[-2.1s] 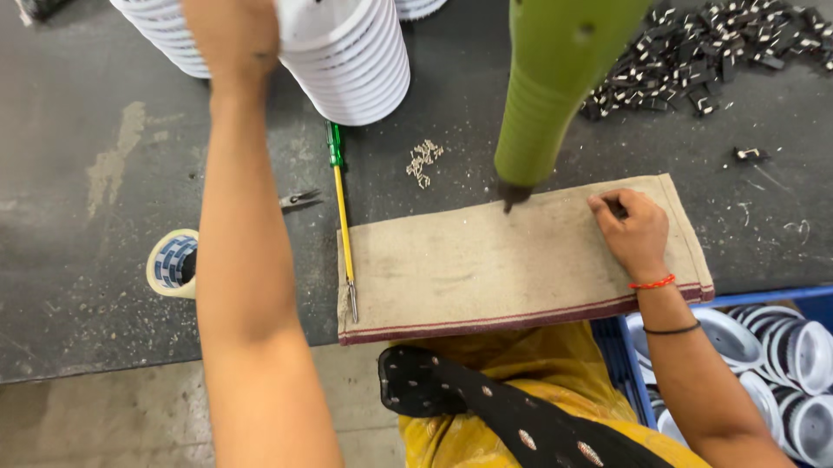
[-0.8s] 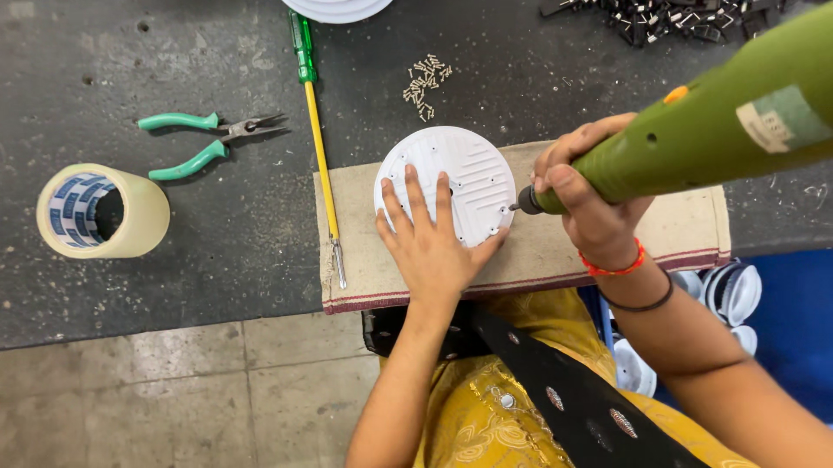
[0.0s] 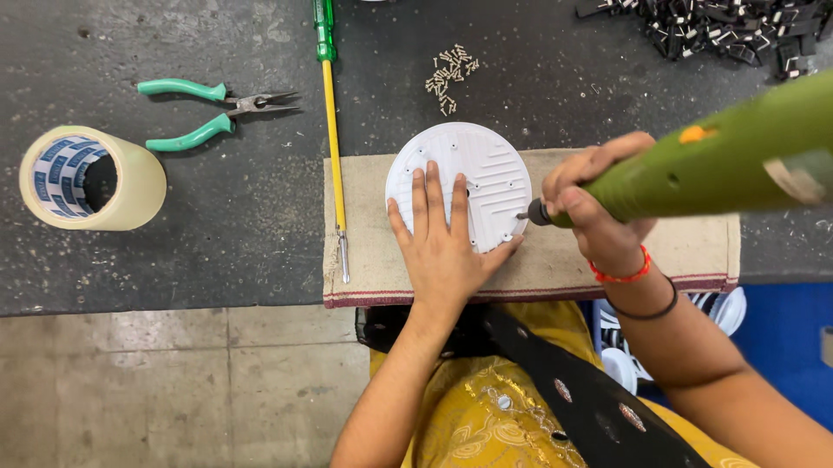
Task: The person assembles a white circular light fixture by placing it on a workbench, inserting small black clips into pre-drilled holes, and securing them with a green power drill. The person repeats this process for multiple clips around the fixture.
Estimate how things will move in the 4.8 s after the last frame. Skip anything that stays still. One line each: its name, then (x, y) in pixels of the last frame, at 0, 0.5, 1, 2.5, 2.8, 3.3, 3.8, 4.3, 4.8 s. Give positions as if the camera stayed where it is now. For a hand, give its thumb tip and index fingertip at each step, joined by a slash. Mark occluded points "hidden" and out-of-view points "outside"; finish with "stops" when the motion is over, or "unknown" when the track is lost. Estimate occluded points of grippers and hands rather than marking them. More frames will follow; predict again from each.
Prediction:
white round light fixture housing: (458, 190) (460, 193) (463, 187) (470, 207) (465, 201) (465, 185) (457, 179) (454, 186) (460, 184)
green power drill: (703, 162) (698, 171) (668, 141) outside stops
bunch of black spring clips: hidden hidden hidden outside outside outside (634, 33) (631, 53) (627, 74)
left hand: (515, 238)/(456, 175) (516, 237)/(456, 175) (516, 235)/(459, 171) (504, 238)/(458, 182) (490, 242)/(444, 185) (497, 227)/(446, 171) (490, 223)/(438, 166) (491, 227)/(436, 172) (494, 231)/(445, 172)
right hand: (562, 186)/(594, 169) (548, 207)/(579, 182) (533, 202)/(560, 171) (581, 229)/(592, 202) (600, 206)/(604, 201) (690, 91)/(699, 82) (583, 61)/(614, 20) (756, 116)/(772, 106) (625, 99)/(628, 95)

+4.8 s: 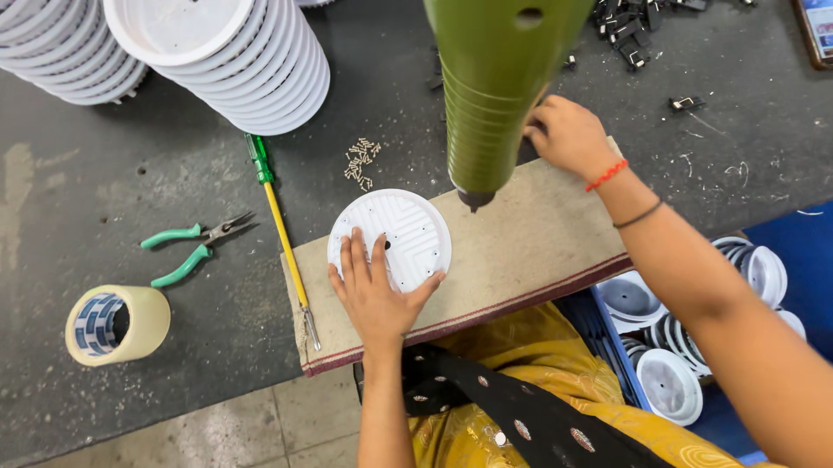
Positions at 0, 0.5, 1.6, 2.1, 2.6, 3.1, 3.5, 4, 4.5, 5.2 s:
black spring clip: hidden (522, 131) (463, 310) (460, 308) (480, 329) (471, 293) (457, 278) (457, 279) (451, 273) (448, 301)
bunch of black spring clips: (478, 127) (473, 146) stops
left hand: (440, 274)/(381, 238) (436, 275)/(383, 246) (453, 321)/(455, 316) (447, 315)/(449, 312) (460, 330)/(473, 334) (460, 294)/(438, 299) (447, 277)/(426, 273) (439, 265)/(433, 254) (435, 257)/(440, 245) (428, 294)/(426, 286)
right hand: (530, 129)/(532, 124) (515, 141)/(521, 121) (480, 311)/(472, 300) (474, 303)/(469, 300) (491, 335)/(496, 338) (466, 307)/(482, 298) (458, 293)/(463, 273) (469, 295)/(486, 284) (457, 295)/(445, 284) (438, 352)/(437, 326)

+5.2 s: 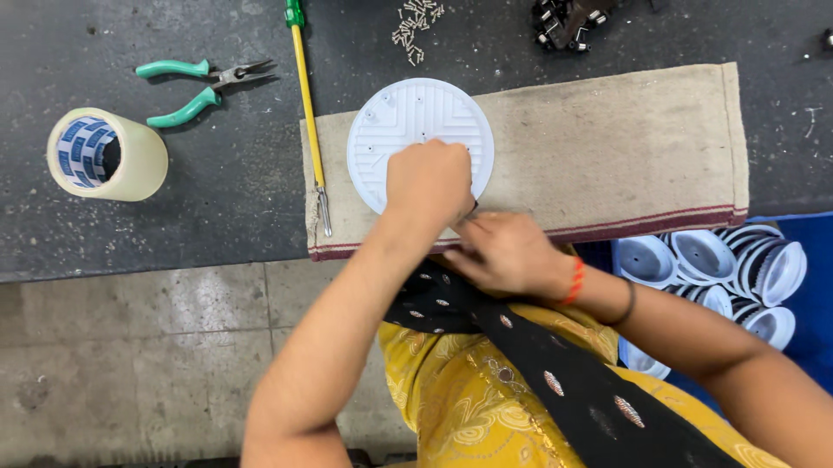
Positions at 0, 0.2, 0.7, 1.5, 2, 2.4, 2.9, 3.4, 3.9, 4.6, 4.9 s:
green power drill: outside outside outside outside outside outside outside outside (563, 29) (506, 130) (484, 139)
black spring clip: (472, 204) (469, 193) (471, 194) (474, 187) (477, 190) (477, 189) (476, 190) (476, 188) (477, 185) stops
right hand: (450, 254)/(455, 228) (499, 195)/(485, 176) (487, 192)/(473, 179) (421, 56)/(431, 48) (425, 52)/(428, 50) (427, 51)/(426, 46) (481, 183)/(485, 173) (497, 163)/(495, 151) (632, 8)/outside (523, 111)/(548, 84) (508, 126)/(538, 98)

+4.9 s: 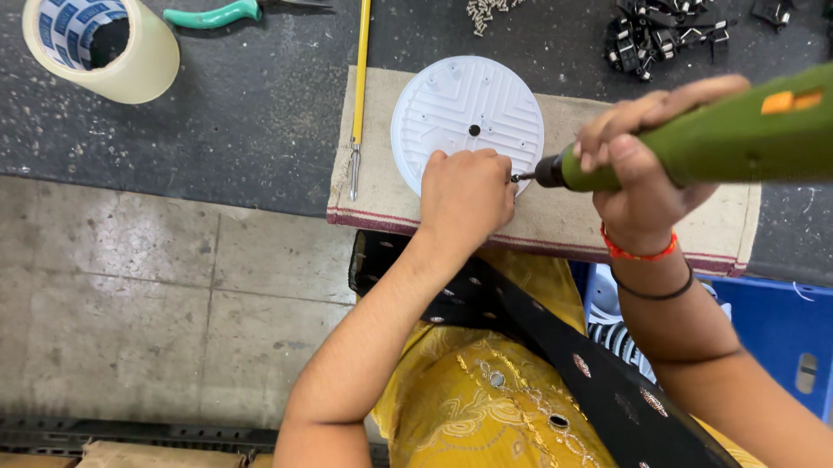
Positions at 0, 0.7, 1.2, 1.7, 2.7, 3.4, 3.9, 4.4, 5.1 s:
white round light fixture housing: (467, 133) (472, 137) (478, 131) (478, 131) (478, 131) (478, 131) (478, 131) (478, 131) (488, 121)
green power drill: (722, 137) (701, 108) outside outside outside outside outside outside outside
black spring clip: (514, 185) (528, 183) (539, 182) stops
left hand: (513, 186)/(500, 186) (518, 190)/(505, 189) (464, 2)/outside (460, 16)/(461, 20) (457, 23)/(456, 26) (517, 185)/(522, 163) (513, 185)/(518, 175) (530, 175)/(536, 154) (515, 198)/(508, 140)
right hand: (624, 134)/(671, 114) (596, 141)/(646, 104) (737, 88)/(788, 72) (717, 106)/(778, 73) (730, 118)/(795, 85) (714, 134)/(775, 101) (695, 150)/(762, 103) (687, 159)/(751, 109) (637, 143)/(693, 111)

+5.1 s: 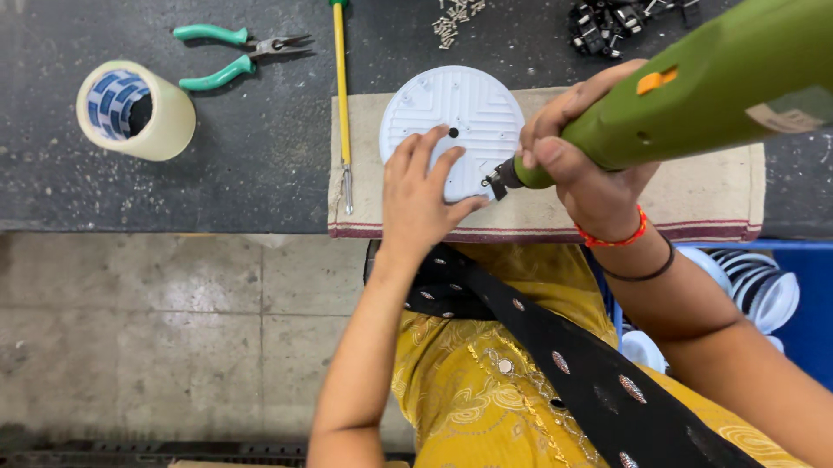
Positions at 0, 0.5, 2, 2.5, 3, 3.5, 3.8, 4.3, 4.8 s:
green power drill: (683, 104) (636, 115) (665, 126) (655, 105) (648, 110) (637, 113) (623, 111) (617, 101) (629, 29)
left hand: (480, 203)/(459, 151) (479, 201)/(454, 151) (470, 202)/(447, 154) (425, 199)/(421, 187) (423, 157)/(413, 165) (436, 135)/(420, 108) (433, 132)/(419, 105) (431, 133)/(421, 104) (461, 164)/(447, 121)
right hand: (538, 141)/(582, 105) (529, 132)/(565, 105) (624, 130)/(651, 82) (580, 115)/(620, 82) (575, 117)/(611, 87) (561, 119)/(599, 92) (538, 130)/(575, 96) (517, 139)/(551, 99) (537, 85)/(563, 38)

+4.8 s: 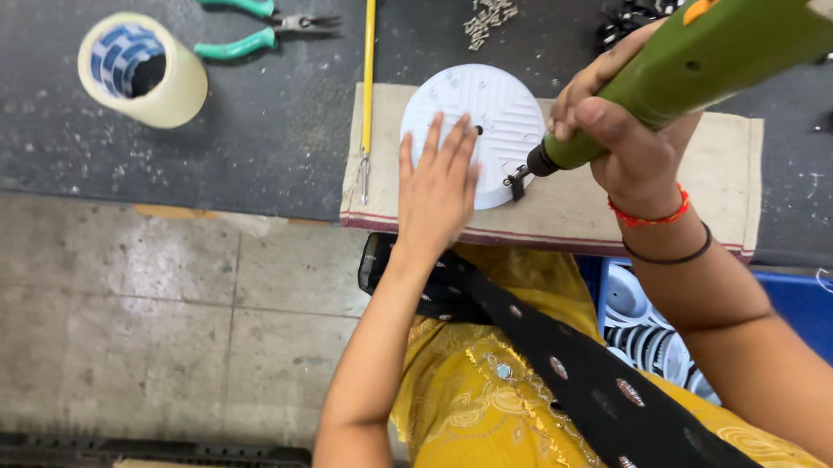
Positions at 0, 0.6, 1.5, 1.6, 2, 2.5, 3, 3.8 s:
white round light fixture housing: (472, 135) (491, 186) (521, 187) (521, 191) (502, 170) stops
green power drill: (683, 65) (759, 54) (794, 52) (794, 52) (769, 119) (741, 165) (735, 183) (797, 86)
black spring clip: (515, 185) (554, 213) (564, 183) (568, 194) (556, 203) stops
small silver screw: hidden (550, 199) (556, 162) (560, 171) (559, 180) (558, 188) stops
small silver screw: (508, 181) (546, 215) (542, 170) (548, 180) (547, 205) stops
left hand: (481, 174)/(474, 131) (497, 252)/(521, 213) (494, 228)/(505, 180) (502, 237)/(513, 192) (517, 255)/(523, 185) (523, 257)/(521, 183) (523, 256)/(523, 180) (527, 251)/(528, 180)
right hand: (589, 104)/(617, 65) (677, 82)/(712, 41) (696, 84)/(734, 49) (702, 80)/(737, 47) (671, 128)/(720, 98) (649, 159)/(691, 142) (637, 178)/(682, 155) (703, 168)/(688, 88)

